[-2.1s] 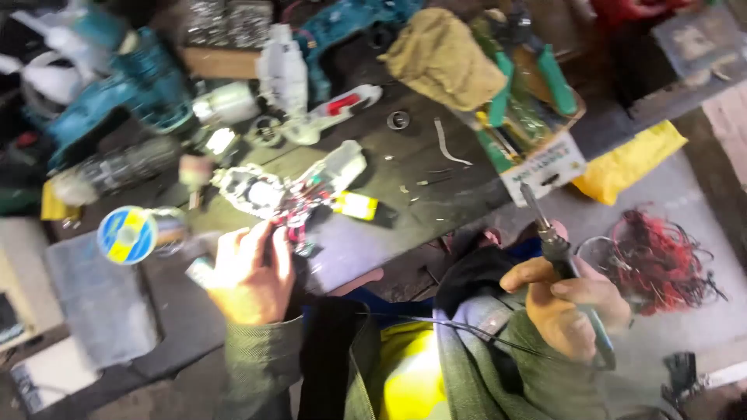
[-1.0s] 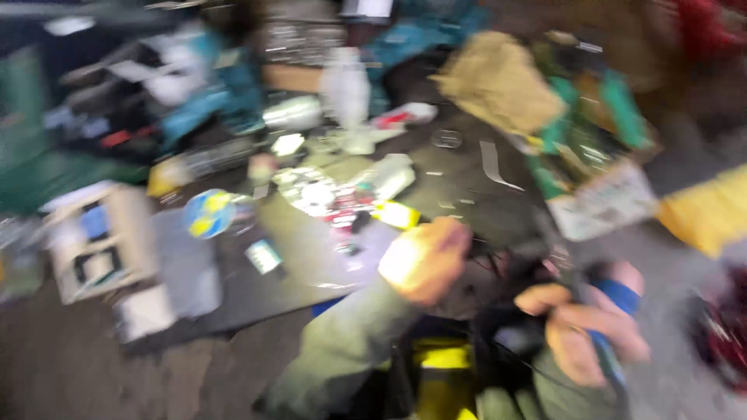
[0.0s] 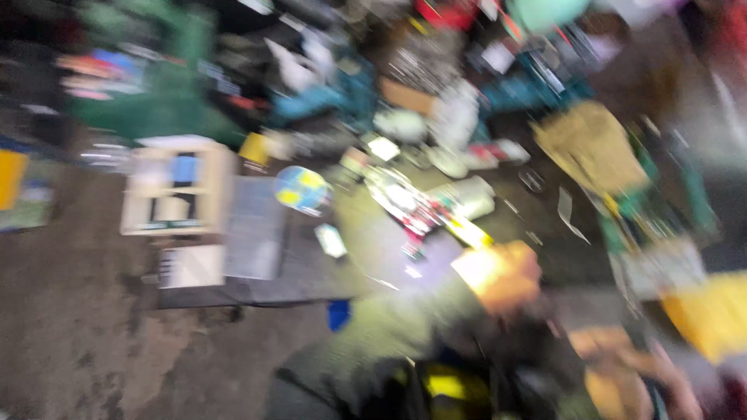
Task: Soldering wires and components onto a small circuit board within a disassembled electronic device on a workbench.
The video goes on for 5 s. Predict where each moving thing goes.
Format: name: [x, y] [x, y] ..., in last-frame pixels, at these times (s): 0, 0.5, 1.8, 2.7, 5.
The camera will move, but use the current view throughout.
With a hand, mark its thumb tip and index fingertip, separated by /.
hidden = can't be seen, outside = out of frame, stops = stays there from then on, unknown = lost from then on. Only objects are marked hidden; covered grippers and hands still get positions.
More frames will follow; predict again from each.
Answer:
blue and green soldering iron: [648, 367] [658, 340] [573, 327] [562, 321] hidden
left hand: [529, 288]/[517, 284] [493, 300]/[519, 269] [495, 289]/[514, 275] [464, 294]/[480, 264] unknown
right hand: [628, 353]/[590, 349] [646, 367]/[639, 360] [535, 321]/[556, 322] [521, 309]/[529, 318] unknown

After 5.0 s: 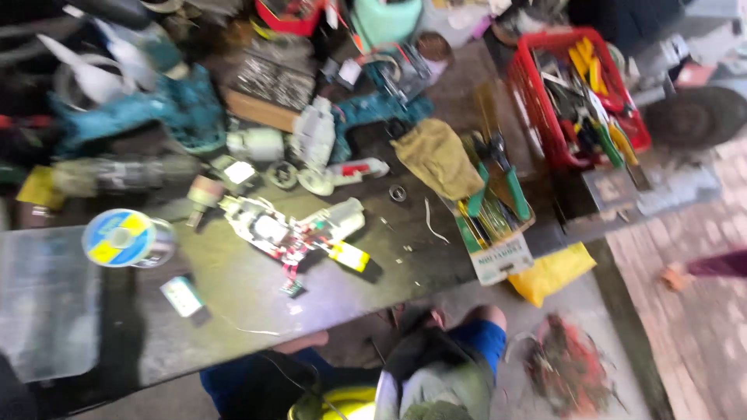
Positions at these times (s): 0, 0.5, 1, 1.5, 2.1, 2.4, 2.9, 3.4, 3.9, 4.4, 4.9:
blue and green soldering iron: hidden hidden [408, 341] [391, 324] [378, 325] [372, 323] [379, 299] [371, 302] [374, 298] [387, 294] [374, 298]
strand of solder wire: [245, 330] [236, 320] [226, 310] [224, 304] [276, 292] [283, 296] [224, 277] [221, 279] [223, 287] [225, 276] [221, 290]

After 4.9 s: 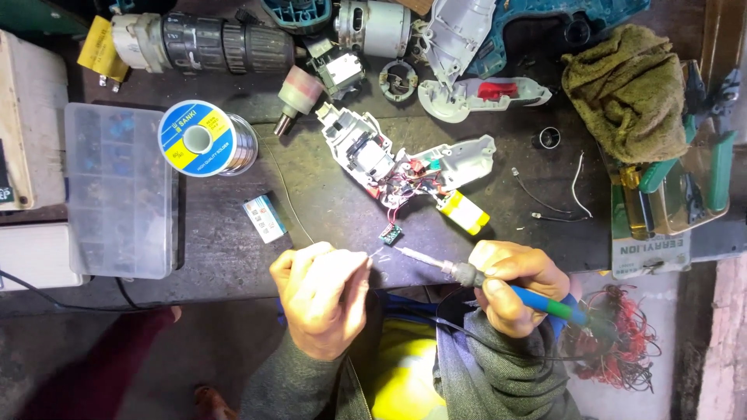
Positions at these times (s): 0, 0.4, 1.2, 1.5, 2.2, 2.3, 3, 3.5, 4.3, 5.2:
blue and green soldering iron: [490, 283] [483, 283] [479, 284] [477, 284] [476, 283] [476, 283] [483, 283] [477, 282] [472, 283] [485, 310]
strand of solder wire: [303, 229] [305, 227] [306, 225] [304, 226] [304, 226] [304, 226] [304, 227] [305, 227] [303, 228] [320, 221]
left hand: [364, 258]/[363, 260] [370, 253]/[367, 253] [372, 250]/[367, 252] [373, 251]/[367, 251] [367, 257]/[364, 257] [366, 256]/[364, 257] [369, 251]/[367, 250] [369, 252]/[366, 250] [367, 253]/[365, 251] [388, 264]/[385, 267]
right hand: [494, 279]/[494, 272] [474, 273]/[478, 272] [467, 272]/[473, 269] [466, 273]/[473, 269] [464, 273]/[472, 269] [463, 273]/[471, 269] [474, 274]/[478, 270] [466, 272]/[472, 269] [464, 272]/[469, 269] [482, 303]/[487, 298]

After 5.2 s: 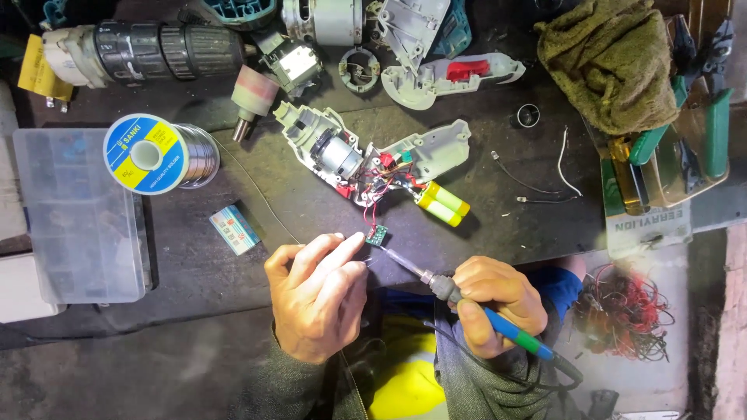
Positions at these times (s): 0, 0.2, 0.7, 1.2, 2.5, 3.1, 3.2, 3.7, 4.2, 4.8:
blue and green soldering iron: [469, 306] [474, 306] [473, 310] [464, 306] [484, 310] [486, 307] [490, 306] [484, 308] [482, 307] [477, 305]
strand of solder wire: [285, 229] [286, 227] [287, 227] [286, 225] [290, 218] [286, 225] [283, 222] [270, 223] [286, 210] [286, 211]
left hand: [361, 268]/[359, 270] [359, 267]/[361, 268] [364, 268]/[364, 263] [363, 258]/[363, 261] [371, 267]/[369, 271] [374, 271]/[373, 271] [368, 275]/[364, 270] [343, 269]/[339, 265] [369, 266]/[363, 283] [368, 265]/[363, 283]
right hand: [466, 298]/[471, 293] [474, 305]/[478, 294] [464, 306]/[472, 299] [448, 303]/[465, 297] [478, 302]/[487, 296] [482, 303]/[491, 296] [488, 302]/[494, 295] [476, 306]/[488, 297] [473, 304]/[487, 297] [466, 302]/[479, 297]

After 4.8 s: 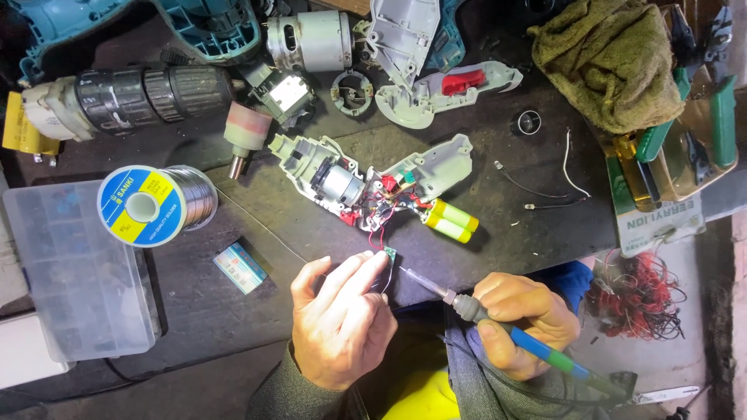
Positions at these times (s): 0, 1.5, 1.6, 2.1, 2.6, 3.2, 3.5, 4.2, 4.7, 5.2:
left hand: [377, 294]/[374, 312] [378, 296]/[372, 298] stops
right hand: [482, 321]/[495, 314] [473, 327]/[491, 311] [479, 320]/[498, 310] [477, 309]/[491, 305] stops

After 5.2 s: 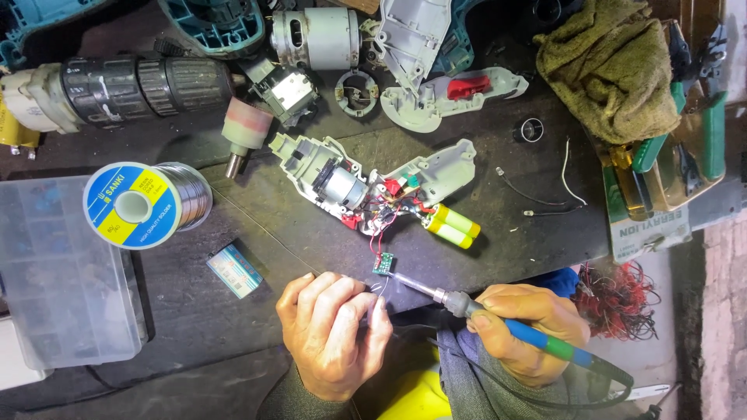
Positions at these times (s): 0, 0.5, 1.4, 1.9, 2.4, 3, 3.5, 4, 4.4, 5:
blue and green soldering iron: [495, 322] [515, 331] [555, 354] [549, 370] [519, 367] [512, 362] [510, 357] [525, 364] [517, 360] [514, 354]
small green circuit board: [383, 264] [383, 264] [392, 277] [410, 263] stops
strand of solder wire: [292, 251] [258, 224] stops
left hand: [379, 300]/[373, 303] [370, 289]/[365, 274] [387, 285]/[397, 259] [410, 280]/[411, 246] [411, 278]/[410, 248] stops
right hand: [475, 313]/[488, 308] [506, 324]/[519, 316] [552, 362]/[568, 346] [539, 365]/[559, 357] [496, 357]/[518, 351] [490, 358]/[512, 346] [487, 353]/[506, 340] [510, 360]/[528, 353] [499, 353]/[515, 344] [495, 351]/[510, 338]

